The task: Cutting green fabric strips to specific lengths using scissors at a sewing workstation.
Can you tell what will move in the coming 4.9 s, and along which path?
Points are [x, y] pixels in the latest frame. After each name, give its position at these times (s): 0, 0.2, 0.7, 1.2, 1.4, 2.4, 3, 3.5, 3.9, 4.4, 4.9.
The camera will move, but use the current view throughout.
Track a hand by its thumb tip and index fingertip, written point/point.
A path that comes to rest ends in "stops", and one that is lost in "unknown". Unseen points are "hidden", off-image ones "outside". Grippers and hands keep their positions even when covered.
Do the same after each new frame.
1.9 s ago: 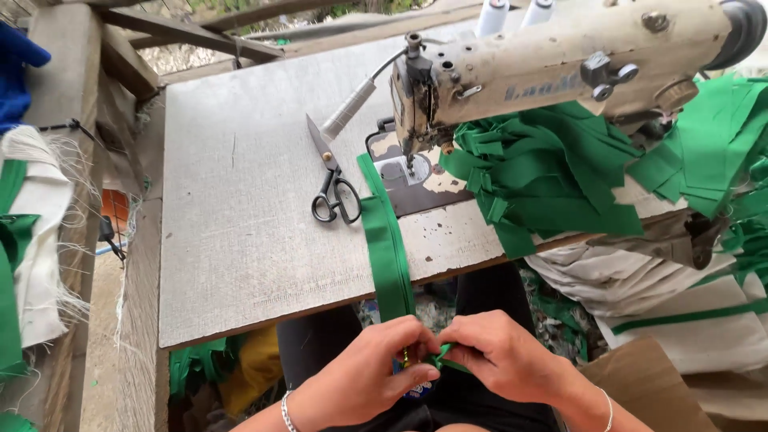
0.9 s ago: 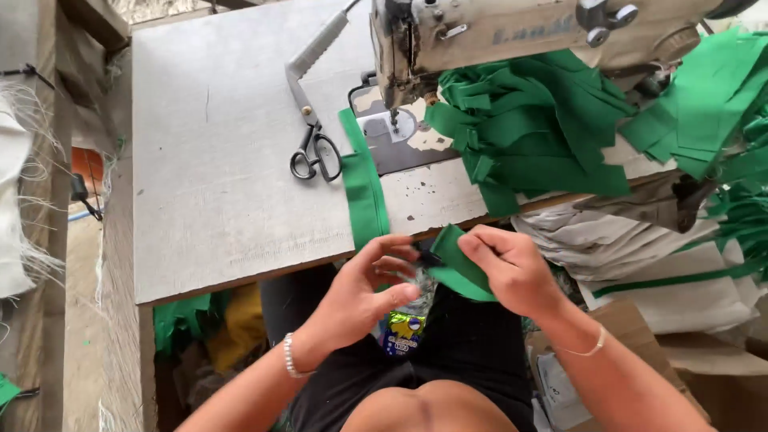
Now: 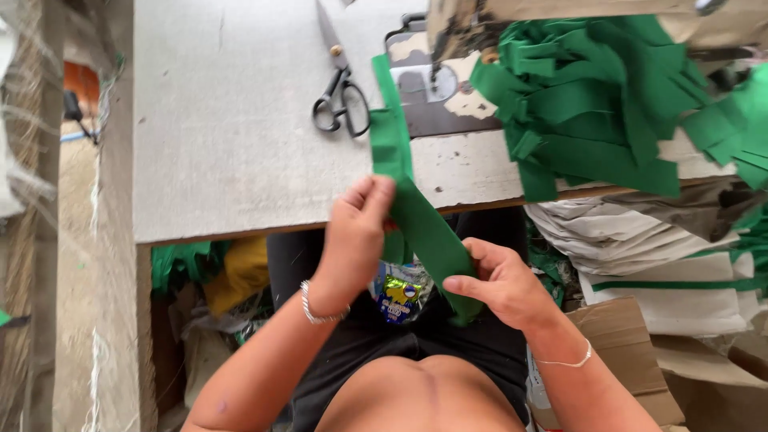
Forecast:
green fabric strip: [430, 238] [402, 225] [444, 262] [435, 249] [432, 261] [419, 276] [423, 301] [437, 237] [429, 257] [434, 245] [432, 260]
left hand: [388, 186]/[401, 199] [308, 176]/[326, 184] [378, 324]/[383, 328] [412, 263]/[406, 237] [430, 261]/[429, 257] [411, 273]/[412, 270] [413, 262]/[408, 246] [438, 262]/[415, 217] [418, 261]/[425, 232] [417, 250]/[419, 243] [417, 254]/[423, 256]
right hand: [444, 278]/[449, 273] [463, 274]/[466, 268] [497, 214]/[504, 206] [445, 243]/[439, 232] [438, 259]/[446, 238] [421, 278]/[423, 271] [423, 272]/[415, 272] [438, 242]/[440, 240] [448, 240]/[448, 232] [443, 248]/[442, 226] [449, 238]/[446, 241]

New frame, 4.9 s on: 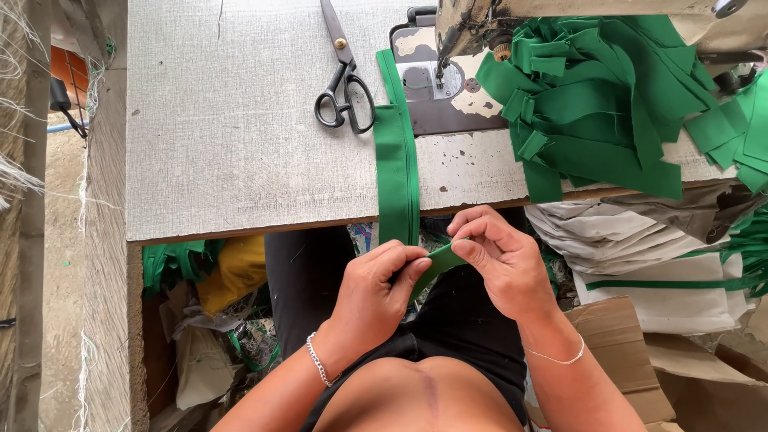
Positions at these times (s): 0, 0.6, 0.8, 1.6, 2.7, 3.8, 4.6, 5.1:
green fabric strip: [439, 262] [439, 280] [433, 286] [424, 285] [396, 280] [374, 282] [336, 295] [347, 309]
left hand: [424, 256]/[430, 258] [435, 268]/[437, 252] [433, 271]/[437, 270] [427, 268]/[434, 264] [383, 263]/[391, 261] [376, 296]/[378, 278] [344, 294]/[352, 304] [362, 317]/[351, 329]
right hand: [457, 240]/[453, 242] [442, 253]/[441, 257] [441, 263]/[443, 266] [433, 268]/[435, 258] [413, 267]/[404, 264] [389, 275]/[400, 282] [361, 308]/[368, 294] [377, 296]/[392, 313]

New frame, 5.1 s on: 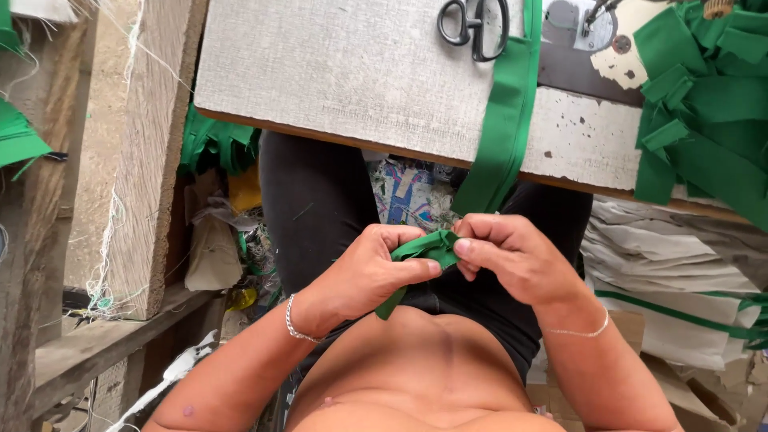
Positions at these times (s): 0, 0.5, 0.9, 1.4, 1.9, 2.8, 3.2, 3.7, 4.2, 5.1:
green fabric strip: [422, 252] [423, 244] [441, 272] [445, 243] [372, 235] [395, 219] [401, 224] [404, 228] [407, 235] [403, 265]
black-handled scissors: [478, 12] [478, 12] [478, 12] [478, 12] outside [539, 273] [538, 273] [535, 275] [526, 280] [533, 283]
left hand: [439, 265]/[425, 274] [444, 256]/[418, 268] [467, 286]/[441, 288] [436, 235]/[432, 242] [374, 168]/[384, 173] [408, 172]/[417, 169] [419, 185]/[429, 188] [423, 191]/[433, 196] [426, 194]/[439, 198] [439, 195]/[445, 201]
right hand: [456, 248]/[467, 270] [442, 242]/[465, 255] [466, 260]/[475, 279] [472, 193]/[483, 204] [470, 7]/outside [559, 339]/[547, 306] [555, 337]/[543, 307] [550, 340]/[541, 308] [538, 343]/[533, 316] [547, 343]/[543, 316]

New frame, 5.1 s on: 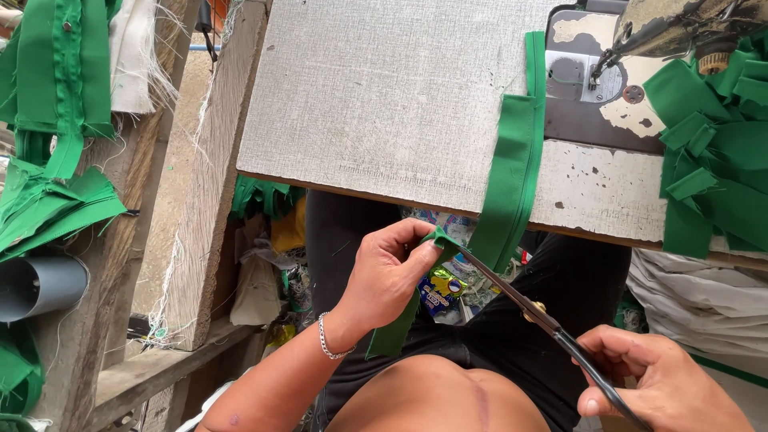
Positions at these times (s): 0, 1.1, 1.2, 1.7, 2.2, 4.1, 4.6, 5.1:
green fabric strip: [406, 310] [418, 303] [418, 303] [417, 306] [447, 260] hidden [503, 330] [504, 314]
black-handled scissors: [558, 334] [559, 341] [560, 341] [562, 346] [562, 345] [528, 97] stops
left hand: [441, 244]/[448, 249] [442, 249]/[433, 269] [444, 250]/[439, 267] [445, 256]/[445, 270] [447, 260]/[441, 269] unknown
right hand: [574, 403]/[569, 371] [580, 409]/[574, 382] [582, 410]/[576, 385] [588, 418]/[587, 394] [580, 415]/[583, 391] [491, 366]/[492, 363] [531, 323]/[518, 327] [518, 291]/[511, 314]

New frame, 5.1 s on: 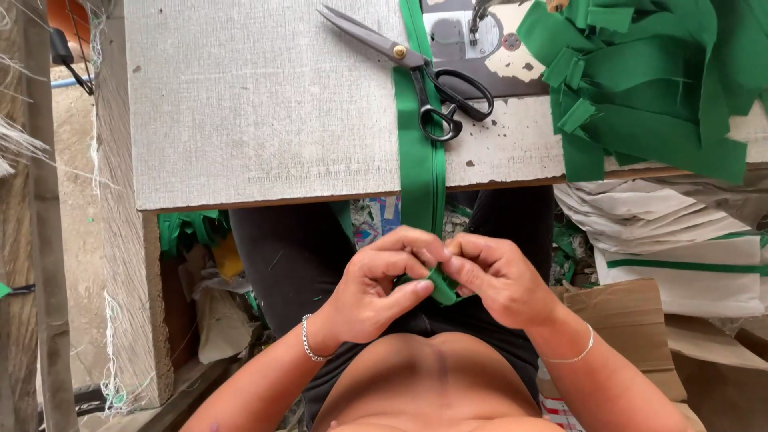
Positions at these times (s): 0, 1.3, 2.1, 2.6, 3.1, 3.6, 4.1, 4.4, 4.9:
green fabric strip: [439, 286] [393, 247] [395, 257] [395, 256] [395, 250] [389, 265] [373, 272] [375, 272] [379, 270]
black-handled scissors: [419, 64] [540, 318] [534, 308] [521, 316] [501, 318] [494, 325] [482, 330] [488, 328] [496, 326]
left hand: [433, 281]/[433, 287] [383, 256]/[381, 260] [385, 259]/[380, 265] [384, 255]/[378, 264] [386, 246]/[380, 260] [383, 251]/[378, 268] [380, 245]/[375, 260] [384, 244]/[376, 262] [387, 247]/[379, 264]
right hand: [450, 259]/[449, 282] [583, 374]/[576, 352] [577, 369]/[575, 346] [544, 376]/[558, 361] [518, 379]/[531, 356] [521, 382]/[529, 367] [526, 378]/[518, 371] [523, 379]/[516, 366] [527, 368]/[526, 363]

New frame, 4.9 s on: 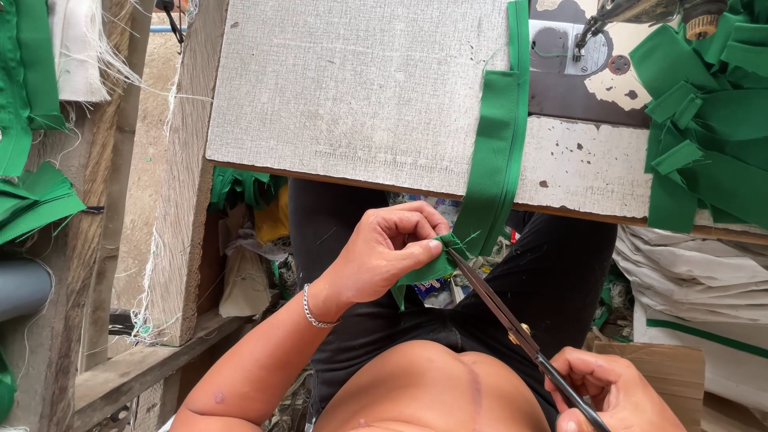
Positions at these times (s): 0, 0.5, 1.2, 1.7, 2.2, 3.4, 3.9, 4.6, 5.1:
green fabric strip: [427, 266] [443, 255] [449, 254] [446, 258] [447, 253] [343, 287] [386, 266] [453, 233] [481, 239]
black-handled scissors: [534, 353] [535, 349] [530, 344] [515, 353] [514, 344] [406, 15] outside stops
left hand: [440, 245]/[429, 260] [435, 247]/[427, 260] [442, 249]/[433, 264] [443, 248]/[441, 261] [440, 249]/[428, 265] [340, 247]/[338, 264] [381, 234]/[384, 226] [401, 249]/[401, 241] [365, 176]/[391, 163]
right hand: [555, 404]/[551, 398] [561, 410]/[546, 396] [540, 418]/[548, 391] [534, 420]/[531, 398] [508, 400]/[527, 385] [382, 74]/[431, 60] [396, 217]/[393, 229] [563, 155]/[561, 167] [609, 317]/[600, 319]

